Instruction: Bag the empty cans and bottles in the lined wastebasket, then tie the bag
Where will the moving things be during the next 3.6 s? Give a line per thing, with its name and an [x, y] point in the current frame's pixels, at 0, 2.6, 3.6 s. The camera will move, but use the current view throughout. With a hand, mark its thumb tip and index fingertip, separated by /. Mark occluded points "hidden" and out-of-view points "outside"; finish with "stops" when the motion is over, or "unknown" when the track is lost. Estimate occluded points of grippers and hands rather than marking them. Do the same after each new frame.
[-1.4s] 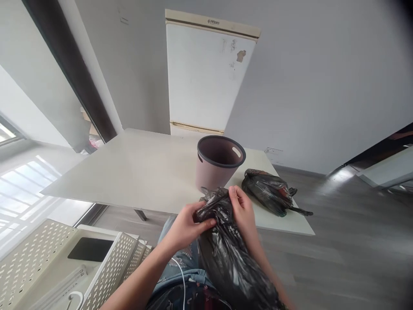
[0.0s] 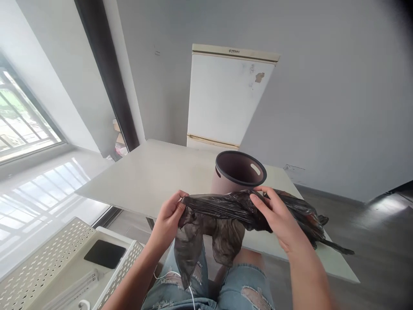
black bin liner: [219, 220] [252, 228] [260, 220]
left hand: [187, 199]/[189, 205] [199, 185]/[203, 187] [208, 194]/[205, 205]
right hand: [252, 194]/[253, 189] [318, 224]/[309, 216] [384, 248]/[368, 235]

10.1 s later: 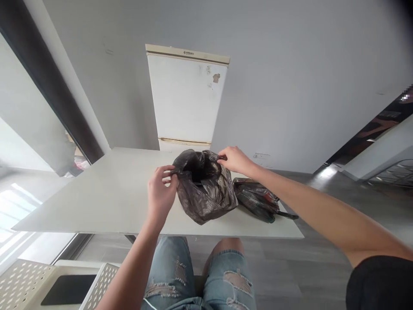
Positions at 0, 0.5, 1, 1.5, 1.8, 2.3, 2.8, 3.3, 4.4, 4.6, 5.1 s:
mauve plastic wastebasket: [193, 192] [193, 192] [193, 192] [193, 192] [193, 192] [193, 192] [193, 192] [193, 192] [192, 179] [193, 181] [200, 182]
black bin liner: [204, 185] [190, 166] [197, 175] [196, 174] [195, 177] [195, 175] [196, 173] [195, 178] [192, 172] [193, 174] [200, 174]
left hand: [175, 176]/[175, 169] [162, 173]/[161, 165] [171, 197]/[173, 187] [169, 193]/[170, 201] [170, 197]/[168, 206] [167, 193]/[173, 191] [168, 190]/[172, 184] [167, 198]/[169, 197] [171, 197]/[172, 192] [168, 198]/[172, 193] [170, 196]/[164, 189]
right hand: [217, 161]/[221, 162] [213, 149]/[217, 146] [229, 163]/[233, 158] [223, 171]/[221, 170] [224, 176]/[220, 165] [223, 178]/[220, 160] [211, 159]/[208, 159] [213, 175]/[213, 177] [194, 192]/[194, 182] [193, 189]/[195, 185] [193, 184]/[195, 181]

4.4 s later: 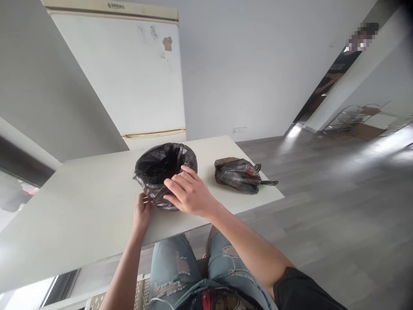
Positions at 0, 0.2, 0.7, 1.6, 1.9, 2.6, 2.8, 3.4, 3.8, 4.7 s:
mauve plastic wastebasket: [165, 179] [168, 180] [170, 181] [189, 155] [200, 146] [223, 136] stops
black bin liner: [165, 171] [167, 171] [167, 170] [187, 145] [198, 136] [223, 131] stops
black plastic bag of cans and bottles: [239, 175] [239, 175] [239, 175] [239, 175] [239, 175] [239, 175] [239, 175] [239, 175] [239, 175] [212, 177]
left hand: [151, 201]/[152, 195] [149, 204]/[152, 197] [150, 201]/[142, 195] [150, 200]/[142, 196] [150, 200]/[142, 196] [154, 196]/[142, 192] [154, 197]/[143, 193] [164, 202]/[146, 201] [165, 210]/[150, 202] [172, 202]/[156, 203]
right hand: [167, 197]/[165, 185] [166, 192]/[169, 187] [167, 186]/[167, 181] [185, 150]/[185, 146] [195, 139]/[195, 136] [220, 134]/[221, 125] [201, 149]/[200, 146] [187, 188]/[199, 186] [225, 202]/[235, 201] [228, 175]/[229, 180]

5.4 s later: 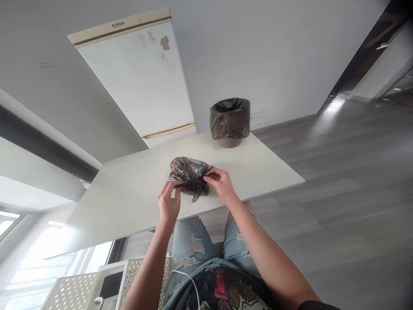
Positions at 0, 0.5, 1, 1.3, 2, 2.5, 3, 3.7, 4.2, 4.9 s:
black plastic bag of cans and bottles: [190, 177] [185, 178] [183, 178] [184, 175] [180, 173] [180, 177] [182, 177] [176, 180] [177, 181] [182, 180]
left hand: [178, 187]/[183, 185] [168, 187]/[171, 177] [162, 189]/[167, 182] [163, 189]/[167, 183] [184, 177]/[188, 176] [145, 182]/[146, 180] [152, 184]/[155, 185] [150, 186]/[155, 186] [156, 190]/[151, 176] [161, 193]/[160, 175]
right hand: [203, 179]/[206, 176] [205, 177]/[204, 167] [207, 168]/[205, 171] [218, 161]/[218, 162] [197, 182]/[196, 183] [221, 168]/[218, 168] [226, 170]/[223, 169] [198, 186]/[194, 179] [195, 197]/[199, 200] [195, 192]/[190, 190]

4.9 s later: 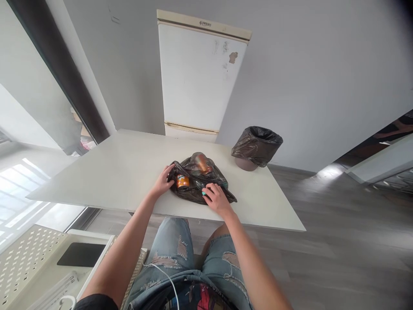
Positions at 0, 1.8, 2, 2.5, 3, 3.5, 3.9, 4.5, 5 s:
clear plastic bottle with teal cap: [207, 189] hidden hidden hidden [116, 158] stops
clear plastic bottle with teal cap: hidden hidden hidden hidden hidden hidden hidden [224, 184] [243, 202]
right hand: [205, 195]/[201, 191] [216, 191]/[212, 189] [215, 191]/[211, 189] [215, 191]/[211, 190] [221, 187]/[219, 193] [218, 188]/[213, 181] [220, 184]/[217, 180] [224, 183]/[227, 186] [278, 202]/[274, 206]

